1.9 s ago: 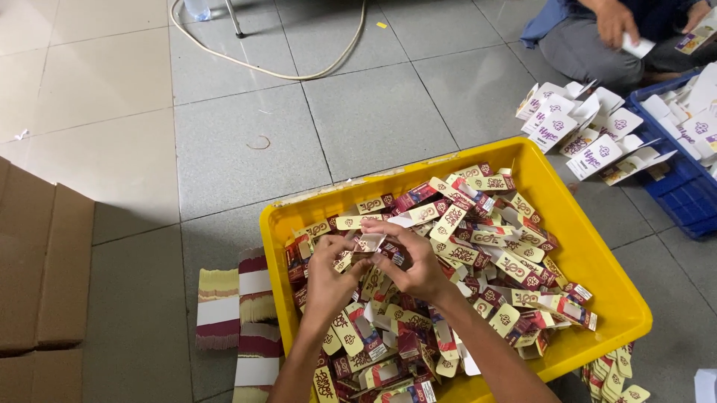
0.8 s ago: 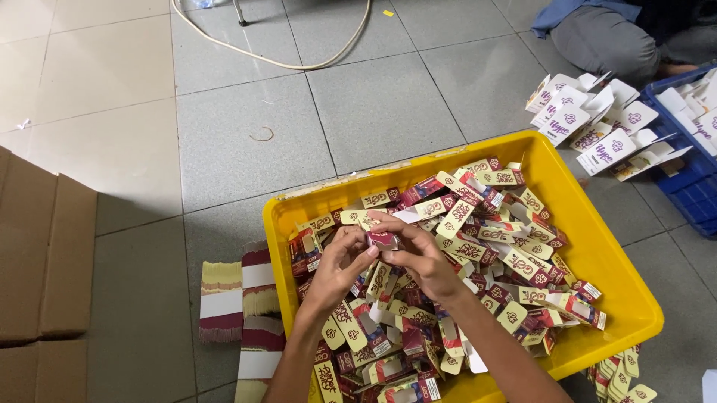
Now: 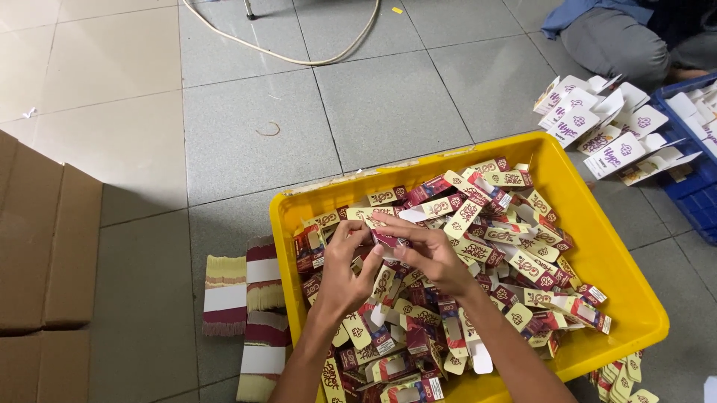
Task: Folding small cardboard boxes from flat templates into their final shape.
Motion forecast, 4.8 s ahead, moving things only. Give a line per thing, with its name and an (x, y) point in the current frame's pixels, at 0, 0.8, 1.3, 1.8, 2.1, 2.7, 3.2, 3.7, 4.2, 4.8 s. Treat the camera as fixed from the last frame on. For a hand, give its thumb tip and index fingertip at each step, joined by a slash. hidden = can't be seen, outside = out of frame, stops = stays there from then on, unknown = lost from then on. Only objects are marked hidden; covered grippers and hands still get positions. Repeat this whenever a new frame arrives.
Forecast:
left hand: (379, 249)/(379, 250) (395, 256)/(378, 248) (383, 248)/(379, 242) (378, 253)/(378, 232) (380, 248)/(382, 231) (388, 244)/(388, 250) (383, 249)/(387, 256) (390, 253)/(383, 260) (388, 256)/(386, 260) (389, 247)/(386, 264)
right hand: (397, 251)/(375, 229) (399, 250)/(376, 226) (390, 249)/(378, 223) (388, 251)/(371, 234) (390, 245)/(374, 227) (397, 247)/(389, 230) (401, 248)/(391, 236) (402, 252)/(394, 242) (400, 265)/(395, 249) (397, 256)/(396, 245)

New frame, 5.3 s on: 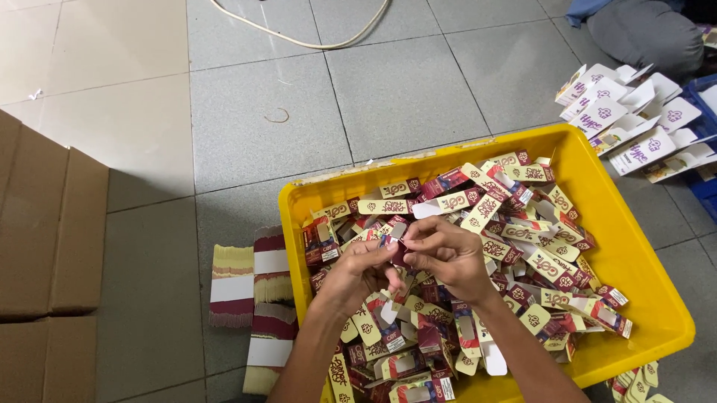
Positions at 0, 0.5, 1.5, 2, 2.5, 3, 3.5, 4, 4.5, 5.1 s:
left hand: (393, 243)/(395, 260) (394, 242)/(395, 260) (399, 240)/(404, 258) (402, 238)/(404, 259) (399, 237)/(406, 255) (393, 233)/(404, 251) (393, 231)/(408, 249) (395, 232)/(411, 248) (395, 236)/(412, 245) (399, 254)/(399, 262)

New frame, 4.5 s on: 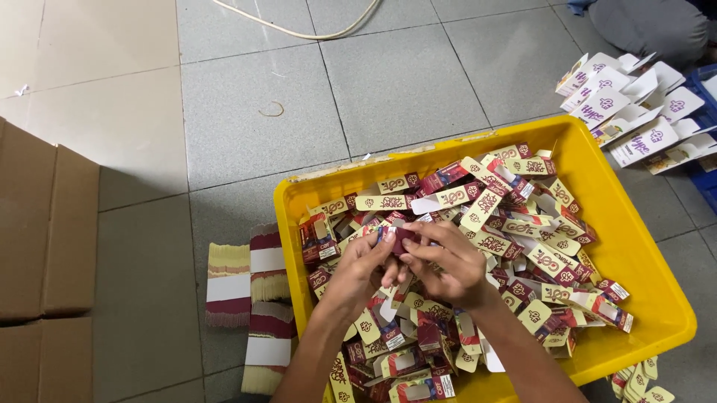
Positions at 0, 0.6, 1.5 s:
small maroon and cream cardboard box: (401, 241) (397, 246) (540, 332)
left hand: (391, 234)/(409, 243) (396, 252)/(395, 260) (369, 231)/(381, 237)
right hand: (404, 253)/(405, 249) (404, 259)/(403, 250) (527, 314)/(536, 298)

